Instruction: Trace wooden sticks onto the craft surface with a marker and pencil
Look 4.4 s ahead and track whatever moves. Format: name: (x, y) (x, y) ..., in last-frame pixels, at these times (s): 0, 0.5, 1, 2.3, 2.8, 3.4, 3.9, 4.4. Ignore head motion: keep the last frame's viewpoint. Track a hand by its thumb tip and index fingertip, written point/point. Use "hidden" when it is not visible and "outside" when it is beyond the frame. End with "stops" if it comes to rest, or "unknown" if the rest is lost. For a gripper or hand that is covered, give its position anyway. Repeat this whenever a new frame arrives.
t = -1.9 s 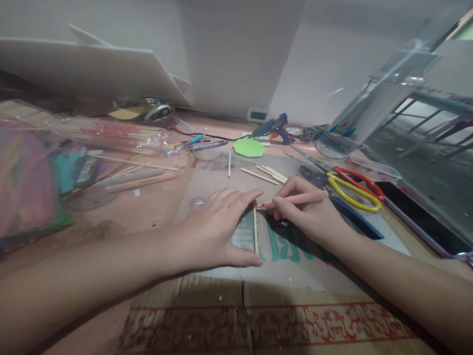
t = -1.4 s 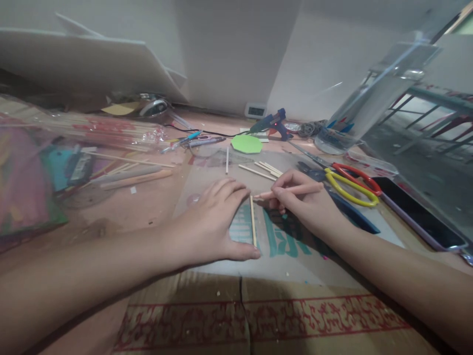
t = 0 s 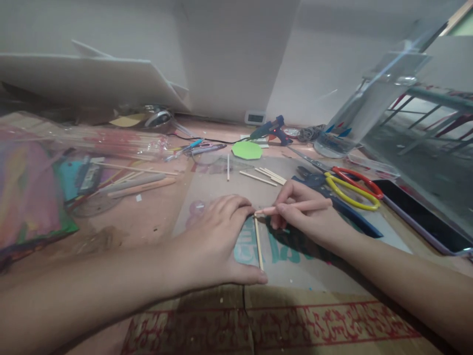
pink marker: (296, 207) (289, 207) (326, 246) (288, 198) (288, 197) (286, 197) (286, 198) (287, 202)
short wooden stick: (259, 244) (247, 211) (246, 209) (255, 233) (253, 228) stops
left hand: (263, 283)/(257, 216) (255, 242)/(247, 197) (251, 233)/(243, 191) (260, 268)/(253, 199) (256, 258)/(257, 197) stops
right hand: (270, 207)/(279, 210) (270, 217)/(267, 216) (299, 259)/(297, 248) (266, 196)/(275, 201) (268, 194)/(275, 202) (266, 197)/(270, 211) (266, 198)/(270, 212) (264, 202)/(273, 215)

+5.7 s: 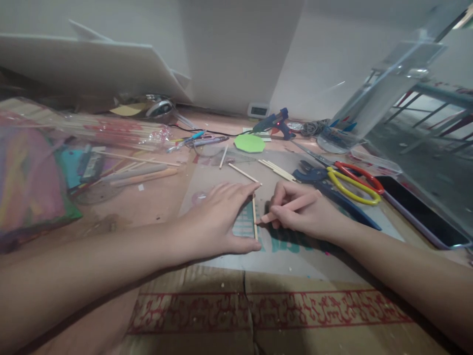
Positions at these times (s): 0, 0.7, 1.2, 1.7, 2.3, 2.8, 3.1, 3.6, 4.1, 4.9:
pink marker: (288, 207) (288, 218) (288, 215) (289, 217) (290, 213) (291, 207) (291, 215) (290, 216) (289, 217) (286, 213)
right hand: (266, 211)/(275, 222) (268, 224)/(275, 228) (265, 222)/(274, 227) (266, 222)/(274, 232) (265, 219)/(278, 227) (264, 212)/(280, 224) (265, 219)/(275, 228) (266, 223)/(277, 237) (264, 216)/(275, 239) (262, 215)/(273, 232)

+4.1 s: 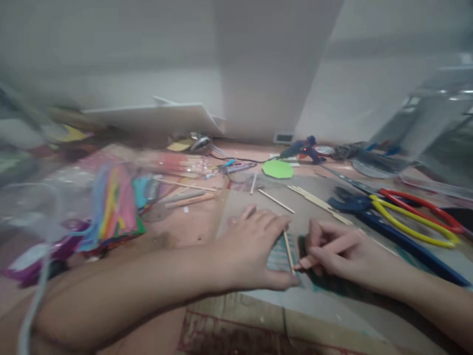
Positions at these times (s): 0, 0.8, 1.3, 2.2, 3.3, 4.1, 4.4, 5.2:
pink marker: (329, 250) (325, 246) (329, 241) (322, 235) (322, 223) (326, 226) (322, 220) (326, 226)
left hand: (299, 284)/(292, 219) (295, 281)/(293, 219) (295, 281)/(293, 219) (291, 277)/(293, 218) (290, 275)/(289, 213) (295, 291)/(294, 216) stops
right hand: (301, 247)/(314, 275) (299, 246)/(311, 266) (299, 242)/(313, 266) (297, 235)/(307, 247) (296, 221)/(307, 234) (302, 224)/(314, 236) (300, 218)/(306, 231) (300, 225)/(314, 234)

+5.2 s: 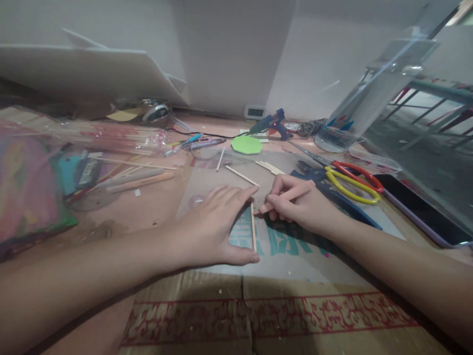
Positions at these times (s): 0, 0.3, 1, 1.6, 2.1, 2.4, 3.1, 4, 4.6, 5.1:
pink marker: (286, 197) (286, 195) (284, 191) (285, 193) (284, 191) (285, 194) (284, 193) (283, 195) (285, 206) (288, 209)
left hand: (255, 258)/(257, 190) (255, 257)/(257, 191) (257, 258)/(253, 200) (257, 258)/(252, 206) (258, 259)/(252, 204) (256, 258)/(250, 202) (256, 257)/(257, 193) stops
right hand: (263, 199)/(275, 206) (263, 197)/(274, 202) (263, 190)/(269, 201) (264, 194)/(275, 204) (263, 190)/(272, 200) (266, 192)/(274, 204) (264, 195)/(274, 201) (262, 197)/(272, 203) (261, 208)/(274, 218) (262, 214)/(278, 229)

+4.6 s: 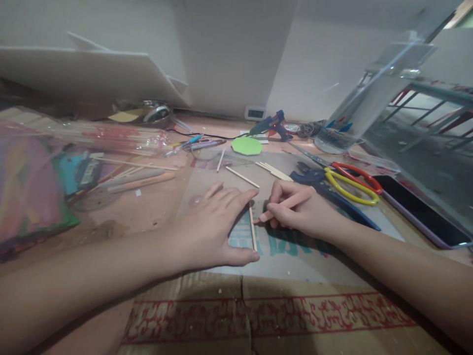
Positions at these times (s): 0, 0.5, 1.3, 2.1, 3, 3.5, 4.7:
pink marker: (285, 206) (287, 209) (288, 212) (289, 214) (287, 211) (287, 212) (287, 221)
right hand: (261, 208)/(274, 217) (262, 214)/(278, 228) (262, 214)/(277, 226) (263, 218)/(278, 229) (262, 214)/(276, 222) (260, 217)/(274, 229) (260, 229)/(274, 241)

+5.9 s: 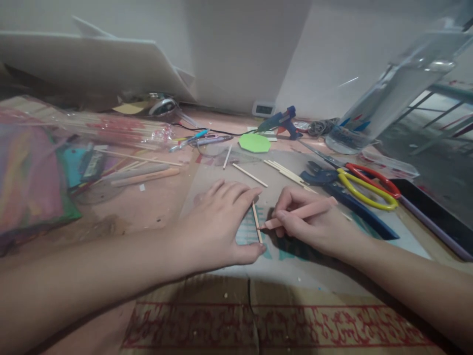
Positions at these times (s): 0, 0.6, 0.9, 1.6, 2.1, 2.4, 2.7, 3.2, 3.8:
right hand: (271, 215)/(277, 225) (270, 218)/(278, 236) (270, 220)/(278, 236) (270, 218)/(281, 233) (269, 221)/(282, 237) (270, 224)/(284, 238) (271, 227)/(283, 244) (270, 222)/(283, 237) (270, 208)/(274, 226)

